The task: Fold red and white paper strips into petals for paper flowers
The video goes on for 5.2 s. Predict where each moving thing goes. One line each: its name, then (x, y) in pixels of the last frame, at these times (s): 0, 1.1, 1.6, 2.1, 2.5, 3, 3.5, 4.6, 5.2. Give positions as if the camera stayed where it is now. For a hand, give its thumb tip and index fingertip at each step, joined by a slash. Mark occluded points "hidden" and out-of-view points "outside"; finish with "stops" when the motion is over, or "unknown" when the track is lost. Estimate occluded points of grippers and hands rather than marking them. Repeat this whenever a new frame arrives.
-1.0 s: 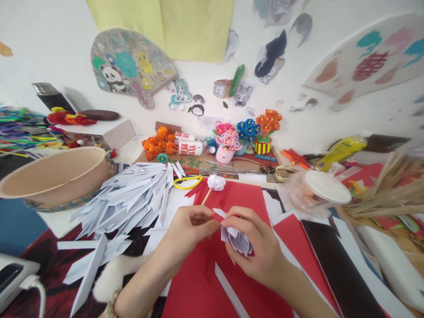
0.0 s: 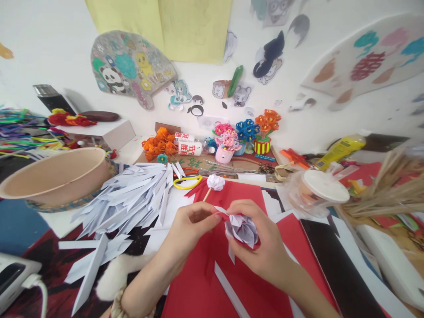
red and white folded paper flower: (241, 229) (240, 232) (241, 228) (239, 225) (241, 224) (250, 212) (248, 216) (251, 211) (250, 211)
left hand: (225, 217)/(221, 218) (222, 220)/(216, 227) (227, 219)/(226, 224) (224, 217)/(226, 221) (228, 217)/(227, 221) (227, 216)/(233, 209) (239, 211)/(234, 216) (244, 201)/(236, 207) (235, 208)/(238, 210)
right hand: (234, 234)/(228, 216) (234, 235)/(226, 217) (233, 236)/(228, 215) (231, 231)/(227, 210) (231, 231)/(228, 210) (242, 207)/(237, 198) (243, 202)/(237, 215) (248, 197)/(235, 200) (247, 197)/(234, 201)

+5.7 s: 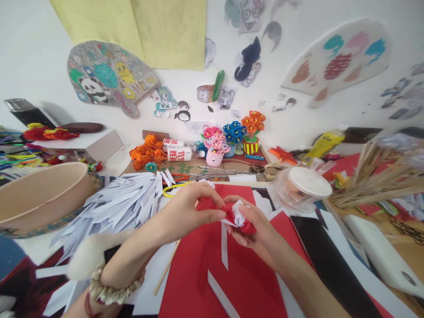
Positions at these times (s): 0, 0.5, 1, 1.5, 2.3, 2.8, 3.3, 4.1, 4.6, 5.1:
red and white folded paper flower: (239, 216) (241, 221) (244, 220) (242, 208) (256, 202) (244, 211) stops
left hand: (228, 215)/(227, 214) (235, 213)/(230, 221) (234, 213)/(233, 223) (232, 202)/(233, 211) (232, 207)/(244, 210) (237, 207)/(231, 219) (236, 209)/(227, 221) (229, 217)/(227, 220) (227, 212)/(221, 219) (226, 212)/(223, 220)
right hand: (238, 201)/(224, 206) (235, 205)/(223, 207) (239, 205)/(227, 201) (237, 205)/(234, 199) (245, 203)/(245, 191) (238, 205)/(233, 196) (235, 211)/(231, 196) (235, 211)/(231, 195) (236, 215)/(236, 196) (233, 213)/(234, 203)

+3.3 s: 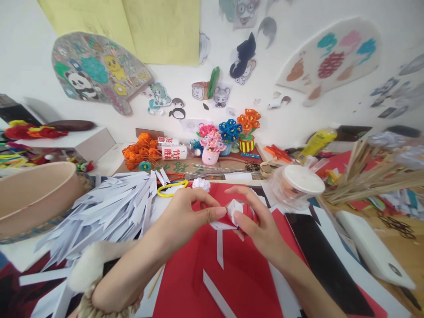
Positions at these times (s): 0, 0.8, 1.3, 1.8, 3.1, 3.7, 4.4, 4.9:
red and white folded paper flower: (237, 213) (236, 212) (238, 211) (237, 211) (221, 231) (224, 228) (227, 215) (228, 213)
left hand: (230, 209)/(221, 221) (224, 216)/(222, 220) (221, 211)/(216, 218) (221, 212)/(218, 220) (218, 217)/(217, 223) (218, 217)/(217, 223) (216, 209)/(218, 217) (216, 208)/(218, 216)
right hand: (229, 210)/(226, 195) (229, 211)/(226, 194) (231, 214)/(231, 195) (228, 212)/(229, 203) (221, 224)/(225, 223) (219, 229)/(222, 222) (222, 219)/(218, 209) (222, 218)/(224, 218)

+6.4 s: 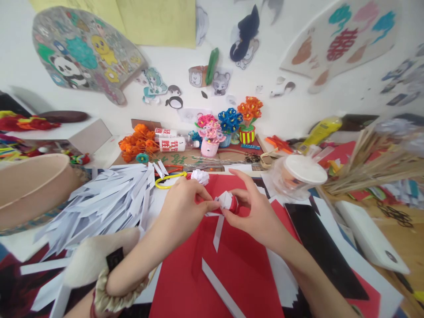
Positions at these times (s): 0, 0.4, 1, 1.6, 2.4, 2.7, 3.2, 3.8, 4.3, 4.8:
red and white folded paper flower: (227, 201) (228, 200) (227, 197) (228, 198) (226, 198) (227, 195) (227, 192) (232, 188) stops
left hand: (217, 203)/(211, 209) (215, 195)/(210, 206) (212, 190)/(209, 204) (219, 196)/(217, 205) (212, 192)/(210, 207) (213, 197)/(210, 200) (211, 195)/(209, 197) (212, 188)/(214, 185) (211, 192)/(214, 193) (216, 189)/(217, 191)
right hand: (225, 211)/(230, 172) (223, 207)/(232, 170) (224, 205)/(231, 171) (226, 204)/(232, 173) (225, 206)/(231, 172) (224, 201)/(235, 171) (225, 198)/(237, 171) (229, 192)/(246, 173) (227, 195)/(242, 179) (228, 194)/(243, 175)

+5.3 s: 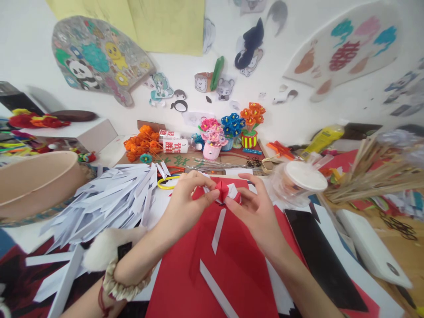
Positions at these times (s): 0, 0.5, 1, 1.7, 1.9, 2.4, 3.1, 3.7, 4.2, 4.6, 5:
left hand: (216, 190)/(218, 197) (217, 190)/(217, 196) (216, 196)/(215, 202) (218, 195)/(217, 191) (220, 195)/(215, 200) (219, 200)/(219, 202) (217, 200)/(215, 207) (217, 200)/(215, 208) (215, 191)/(212, 205) (214, 188)/(214, 197) (216, 198)/(213, 203)
right hand: (227, 198)/(239, 178) (228, 196)/(240, 178) (227, 197)/(241, 179) (225, 202)/(231, 181) (225, 199)/(233, 179) (230, 193)/(230, 180) (226, 197)/(228, 183) (227, 197)/(229, 182) (227, 196)/(230, 181) (232, 192)/(233, 179) (235, 194)/(230, 177)

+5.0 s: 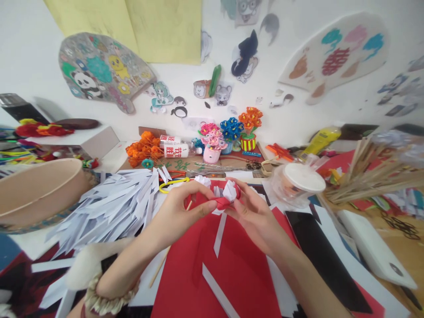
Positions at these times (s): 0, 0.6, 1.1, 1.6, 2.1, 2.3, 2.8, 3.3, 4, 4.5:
red and white folded paper flower: (227, 195) (224, 199) (217, 213) (217, 208) (224, 199) (225, 195) (227, 194) (227, 195) (230, 199) (230, 198)
left hand: (217, 201)/(214, 206) (211, 204)/(213, 212) (212, 205)/(211, 214) (210, 192)/(208, 196) (220, 212)/(212, 204) (215, 205)/(211, 203) (213, 204)/(211, 203) (213, 207)/(211, 205) (216, 209)/(215, 212) (211, 205)/(213, 212)
right hand: (235, 197)/(230, 180) (226, 203)/(224, 186) (220, 216)/(213, 199) (220, 213)/(211, 198) (232, 197)/(222, 188) (234, 194)/(227, 185) (234, 196)/(229, 185) (233, 196)/(229, 186) (229, 196)/(227, 197) (231, 195)/(230, 196)

